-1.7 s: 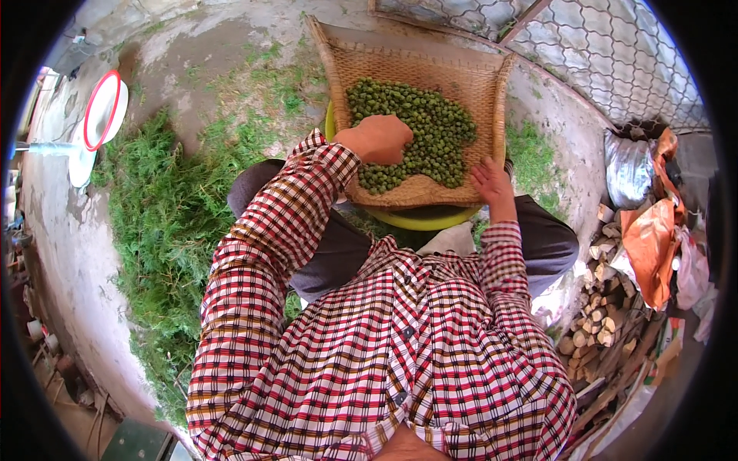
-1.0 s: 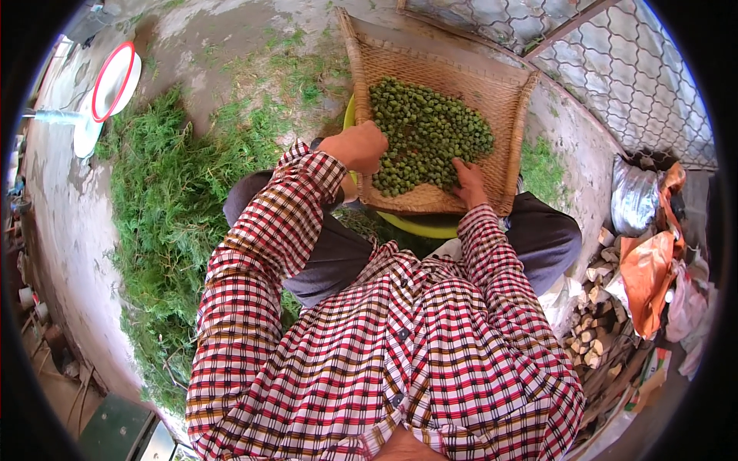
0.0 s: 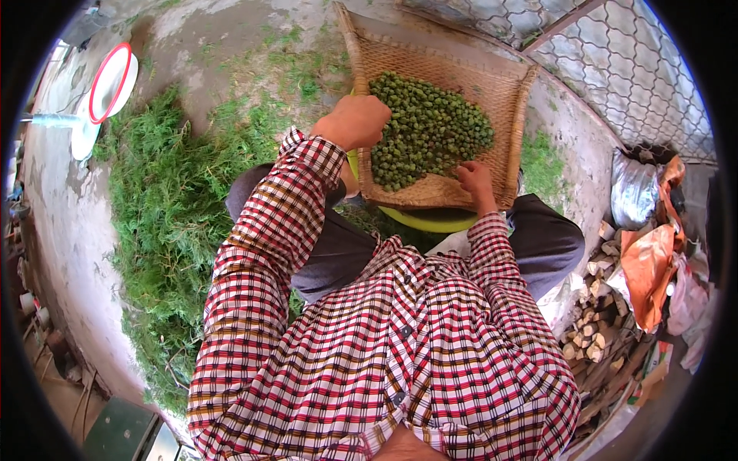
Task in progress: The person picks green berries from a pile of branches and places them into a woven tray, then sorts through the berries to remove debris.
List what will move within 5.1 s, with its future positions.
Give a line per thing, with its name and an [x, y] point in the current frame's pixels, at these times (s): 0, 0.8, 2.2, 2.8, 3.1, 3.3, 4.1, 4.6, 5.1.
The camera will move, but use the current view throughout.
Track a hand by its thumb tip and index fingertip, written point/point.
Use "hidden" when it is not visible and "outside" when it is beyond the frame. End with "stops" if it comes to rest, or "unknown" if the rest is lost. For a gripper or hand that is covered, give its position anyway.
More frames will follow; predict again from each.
left hand: [372, 133]/[371, 122] [372, 133]/[371, 123] [378, 134]/[378, 125] [376, 129]/[375, 128] [379, 133]/[380, 125] [416, 141]/[422, 124] [426, 132]/[426, 114] [424, 122]/[420, 107] [421, 125]/[417, 109]
right hand: [459, 167]/[460, 166] [432, 163]/[438, 161] [452, 174]/[460, 173] [471, 161]/[476, 169] [489, 154]/[489, 163] [465, 139]/[464, 145] [498, 137]/[494, 139] [408, 158]/[412, 148] [420, 155]/[422, 154]

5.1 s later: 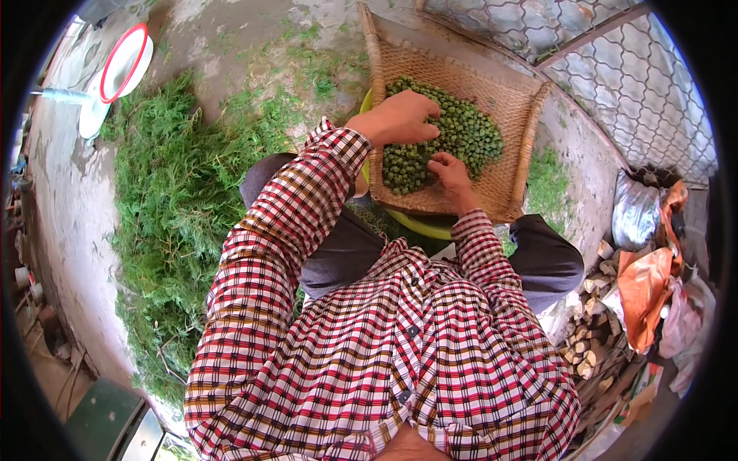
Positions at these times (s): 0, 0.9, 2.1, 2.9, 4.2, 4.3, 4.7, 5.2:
left hand: [437, 130]/[434, 115] [437, 129]/[433, 114] [433, 126]/[425, 117] [432, 134]/[428, 121] [446, 124]/[441, 119] stops
right hand: [430, 162]/[432, 161] [534, 164]/[528, 163] [443, 161]/[443, 163] [446, 157]/[444, 159] [434, 165]/[433, 165] [418, 169]/[418, 167] [414, 167]/[420, 165] [426, 172]/[426, 166]

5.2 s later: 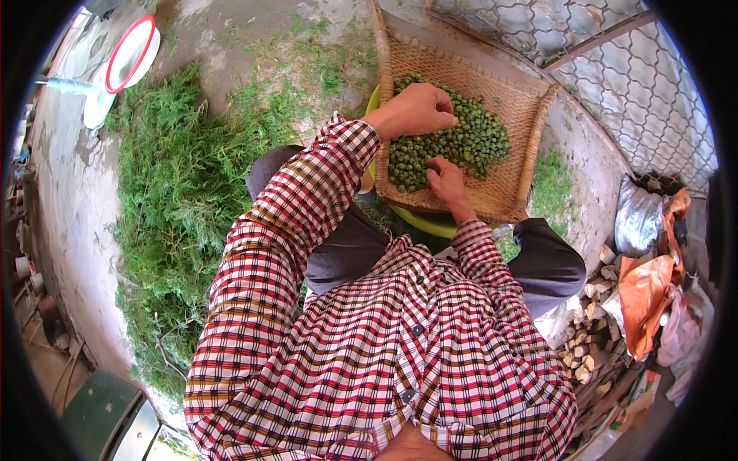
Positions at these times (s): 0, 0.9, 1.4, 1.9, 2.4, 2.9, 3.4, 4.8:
left hand: [454, 120]/[447, 117] [398, 142]/[396, 139] [400, 141]/[397, 142] [397, 160]/[393, 159] [392, 161]/[388, 160] [412, 145]/[412, 138] [360, 122]/[356, 118] [377, 126]/[376, 123]
right hand: [430, 170]/[431, 164] [414, 176]/[414, 160] [429, 171]/[432, 158] [429, 172]/[433, 159] [483, 176]/[488, 167] [517, 187]/[520, 180] [514, 190]/[518, 182] [560, 164]/[561, 154]

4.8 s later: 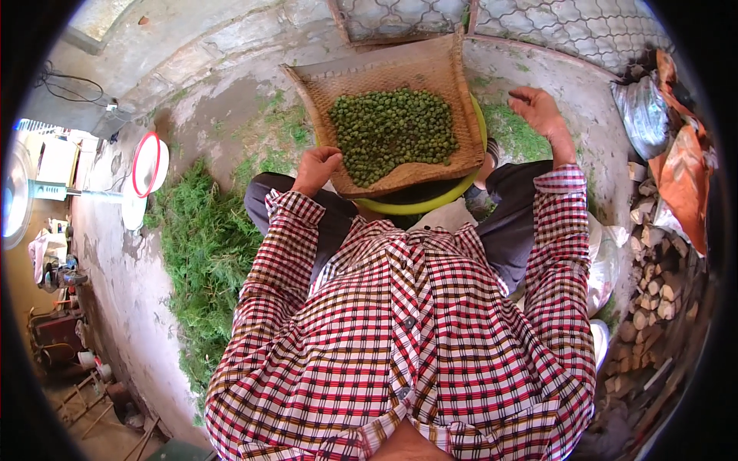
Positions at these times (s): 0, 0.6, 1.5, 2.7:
pile of green berries: [390, 130] [393, 133] [385, 144] [385, 144]
left hand: [339, 155]/[341, 154] [385, 164]/[384, 161] [397, 184]/[400, 183] [402, 182]/[397, 186]
right hand: [511, 102]/[511, 92] [441, 56]/[442, 46] [427, 55]/[430, 45] [428, 61]/[430, 50]

